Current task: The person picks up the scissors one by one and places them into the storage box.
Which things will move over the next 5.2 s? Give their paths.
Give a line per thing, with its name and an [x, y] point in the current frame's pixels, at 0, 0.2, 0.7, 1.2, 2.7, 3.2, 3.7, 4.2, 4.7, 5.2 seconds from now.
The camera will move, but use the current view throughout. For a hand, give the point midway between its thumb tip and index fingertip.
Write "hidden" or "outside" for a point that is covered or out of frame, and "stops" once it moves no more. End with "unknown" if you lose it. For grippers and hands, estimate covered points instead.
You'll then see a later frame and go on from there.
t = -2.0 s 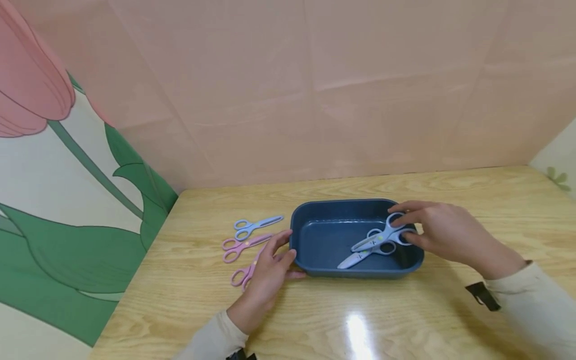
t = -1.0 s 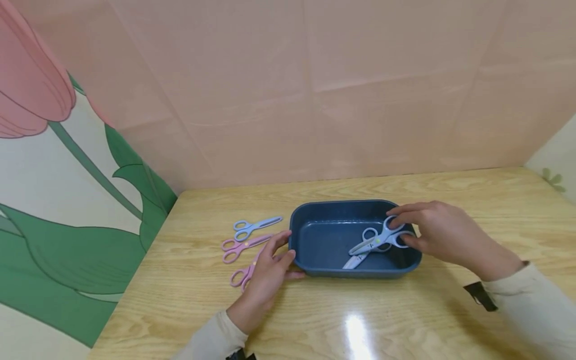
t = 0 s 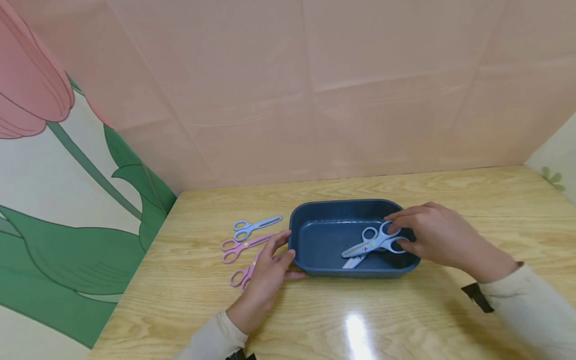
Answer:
light blue scissors: [375, 243] [375, 243] [372, 246] [372, 247] [372, 256] stops
left hand: [303, 241] [303, 241] [303, 240] [304, 241] [304, 242] [303, 241] [301, 242] [273, 230] [255, 226] [248, 224]
right hand: [405, 241] [404, 243] [403, 246] [403, 249] [411, 230] [418, 223] [417, 222] [417, 222] [422, 226] [421, 228]

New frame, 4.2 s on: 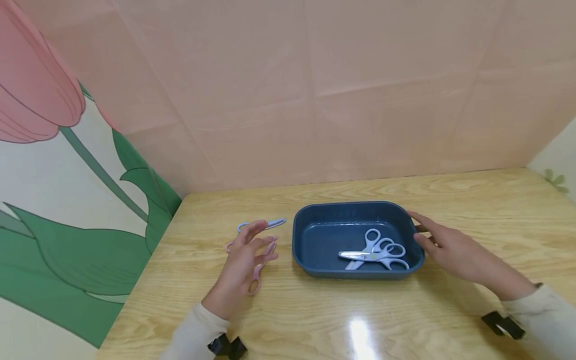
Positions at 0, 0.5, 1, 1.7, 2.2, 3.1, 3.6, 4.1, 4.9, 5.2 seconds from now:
light blue scissors: [265, 225] [265, 225] [265, 225] [265, 225] [259, 227] [259, 227] [259, 227] [257, 220] stops
left hand: [277, 231] [260, 227] [252, 226] [250, 231] [255, 234] [255, 230] [255, 231] [252, 227] [253, 221] [253, 221]

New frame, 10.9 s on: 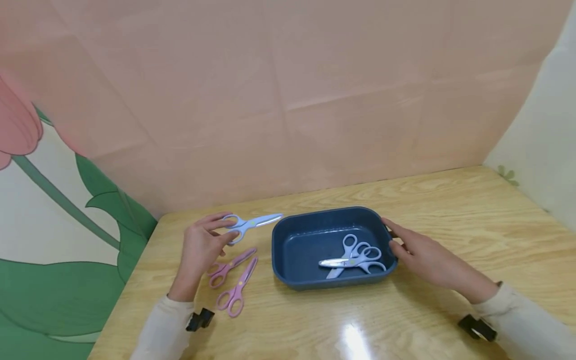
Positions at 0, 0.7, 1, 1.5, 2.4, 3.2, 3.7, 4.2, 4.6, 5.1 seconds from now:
light blue scissors: [248, 224] [268, 227] [271, 228] [274, 229] [286, 228] [287, 231] [292, 233] [296, 230] [299, 232] [304, 235]
left hand: [248, 228] [266, 231] [270, 232] [272, 231] [284, 229] [286, 231] [290, 233] [295, 230] [297, 232] [300, 237]

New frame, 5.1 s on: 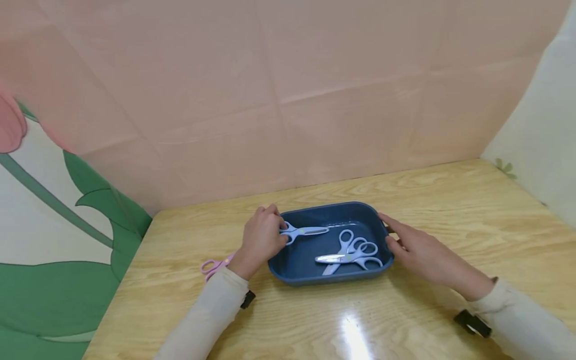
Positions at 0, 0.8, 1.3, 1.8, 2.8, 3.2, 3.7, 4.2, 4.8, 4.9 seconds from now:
light blue scissors: [300, 232] [306, 239] stops
left hand: [296, 233] [300, 235] [278, 221] [252, 231] [223, 268] [216, 269] [217, 270] stops

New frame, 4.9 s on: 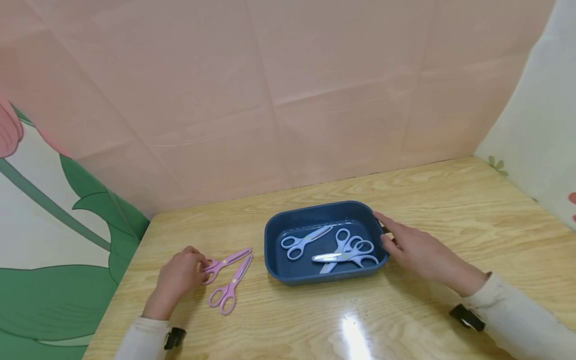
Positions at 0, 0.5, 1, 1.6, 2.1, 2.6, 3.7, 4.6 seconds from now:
pink scissors: [222, 263] [223, 262] [224, 255] [223, 252] [224, 252] [225, 252] [227, 249] [230, 240]
left hand: [218, 274] [219, 272] [220, 256] [222, 256] [223, 255] [224, 256] [225, 251] [230, 246]

